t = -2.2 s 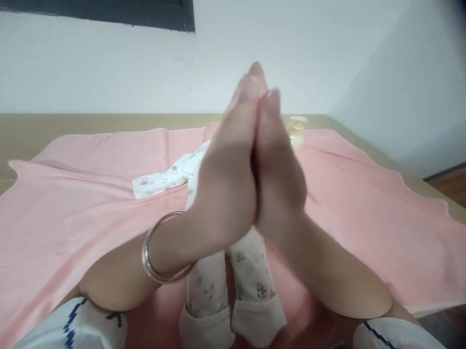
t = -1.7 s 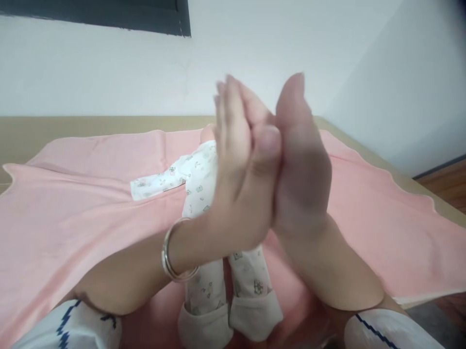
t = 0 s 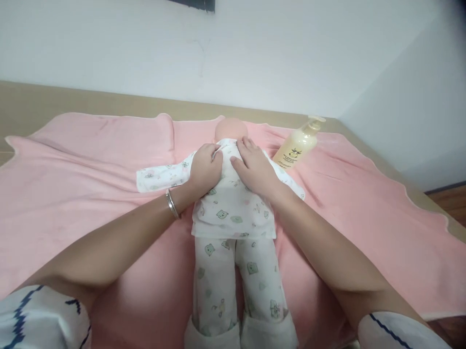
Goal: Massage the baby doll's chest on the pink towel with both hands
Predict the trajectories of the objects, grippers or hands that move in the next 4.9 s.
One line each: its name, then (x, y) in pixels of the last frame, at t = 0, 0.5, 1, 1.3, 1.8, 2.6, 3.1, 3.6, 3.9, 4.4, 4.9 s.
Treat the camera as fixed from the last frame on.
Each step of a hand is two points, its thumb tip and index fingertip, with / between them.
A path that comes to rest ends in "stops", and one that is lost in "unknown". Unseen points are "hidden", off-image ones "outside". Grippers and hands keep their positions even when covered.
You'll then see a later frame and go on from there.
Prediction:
left hand: (217, 154)/(223, 156) (219, 150)/(223, 155) (217, 150)/(223, 154) (216, 152)/(221, 155) (217, 153)/(221, 155) (231, 165)/(235, 152) (238, 169)/(232, 151) (228, 159)/(229, 155) (227, 156)/(230, 154) (224, 152)/(222, 145) (224, 153)/(223, 145)
right hand: (232, 158)/(234, 142) (236, 161)/(233, 148) (231, 163)/(242, 146) (231, 161)/(231, 145) (230, 161)/(230, 145) (239, 158)/(243, 144) (241, 154)/(244, 141) (235, 159)/(235, 145) (232, 161)/(239, 144) (233, 157)/(239, 142) (233, 157)/(240, 141)

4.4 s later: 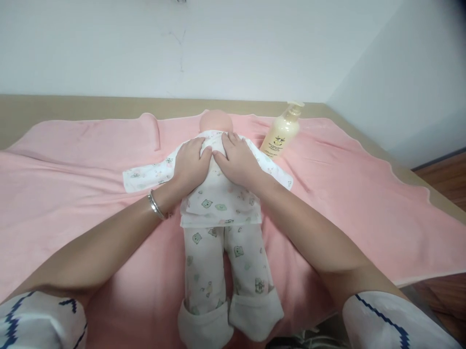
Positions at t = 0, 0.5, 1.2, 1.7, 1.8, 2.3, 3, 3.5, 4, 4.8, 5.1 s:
left hand: (207, 147)/(206, 140) (207, 148)/(207, 140) (207, 147)/(211, 141) (213, 159)/(214, 145) (207, 153)/(211, 145) (211, 160)/(217, 153) (207, 151)/(210, 139) (208, 151)/(210, 140) (208, 151)/(213, 150) (211, 148)/(211, 148) (211, 154)/(212, 157)
right hand: (216, 151)/(223, 135) (216, 152)/(223, 135) (216, 161)/(223, 143) (221, 150)/(225, 136) (219, 159)/(223, 141) (226, 148)/(222, 146) (221, 148)/(222, 141) (220, 147)/(223, 135) (220, 151)/(219, 148) (221, 151)/(220, 159) (222, 151)/(221, 153)

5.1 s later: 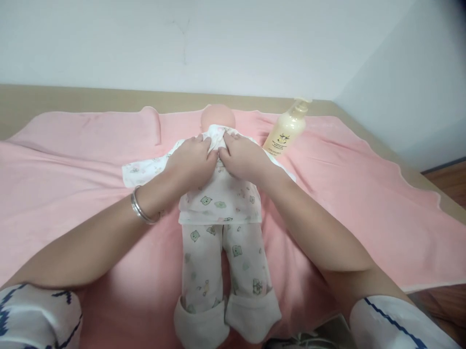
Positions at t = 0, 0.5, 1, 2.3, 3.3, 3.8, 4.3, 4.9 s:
left hand: (213, 150)/(213, 154) (214, 153)/(215, 158) (209, 144)/(211, 153) (215, 142)/(213, 136) (215, 143)/(214, 143) (212, 145)/(212, 148) (216, 159)/(220, 161) (212, 149)/(213, 151)
right hand: (223, 147)/(223, 150) (224, 142)/(225, 147) (227, 157)/(227, 155) (223, 143)/(227, 150) (223, 142)/(228, 147) (222, 143)/(229, 146) (224, 142)/(231, 138) (225, 146)/(227, 150)

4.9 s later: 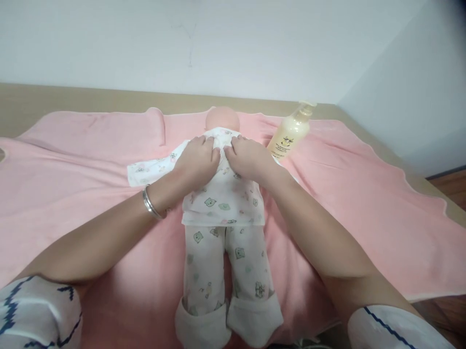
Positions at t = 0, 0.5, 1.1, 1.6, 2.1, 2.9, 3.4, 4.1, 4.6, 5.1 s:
left hand: (216, 150)/(216, 152) (214, 148)/(218, 152) (218, 156)/(224, 154) (216, 151)/(216, 142) (212, 148)/(217, 146) (214, 149)/(215, 138) (217, 150)/(219, 141) stops
right hand: (228, 147)/(230, 151) (221, 157)/(226, 139) (228, 144)/(234, 135) (230, 161)/(224, 153) (226, 155)/(228, 137) (225, 148)/(231, 132) (226, 154)/(227, 143) (224, 148)/(227, 132) (227, 143)/(229, 143) (224, 159)/(222, 144)

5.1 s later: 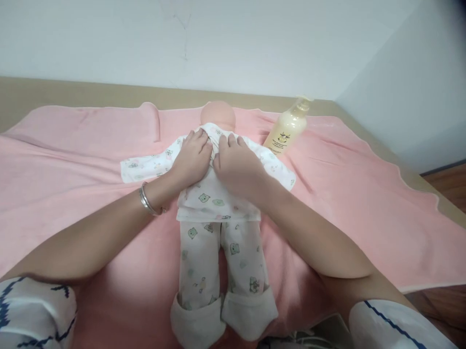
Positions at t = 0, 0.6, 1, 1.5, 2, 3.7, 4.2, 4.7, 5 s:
yellow lotion pump bottle: (288, 126) (288, 126) (288, 126) (288, 126) (288, 126) (277, 140) (280, 133) stops
left hand: (209, 143)/(215, 138) (206, 147)/(212, 134) (204, 148)/(211, 135) (205, 149)/(211, 135) (205, 148)/(213, 135) (275, 46)/(274, 86) (162, 9)/(228, 23) outside unknown
right hand: (219, 156)/(217, 141) (225, 140)/(222, 117) (220, 148)/(212, 129) (225, 146)/(219, 120) (221, 150)/(213, 126) (287, 81)/(273, 89) (293, 78)/(273, 106) (290, 103)/(282, 101) (289, 107)/(285, 95)

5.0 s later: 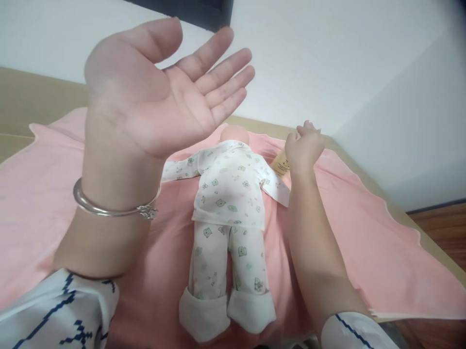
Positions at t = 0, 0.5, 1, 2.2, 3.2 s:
left hand: (145, 85)/(183, 106) (182, 92)/(244, 66) (199, 83)/(246, 70) (220, 89)/(242, 86) (230, 94)/(243, 96)
right hand: (295, 138)/(292, 128) (293, 140)/(309, 129) (288, 144)/(303, 130) (283, 143)/(304, 127) (276, 156)/(301, 133)

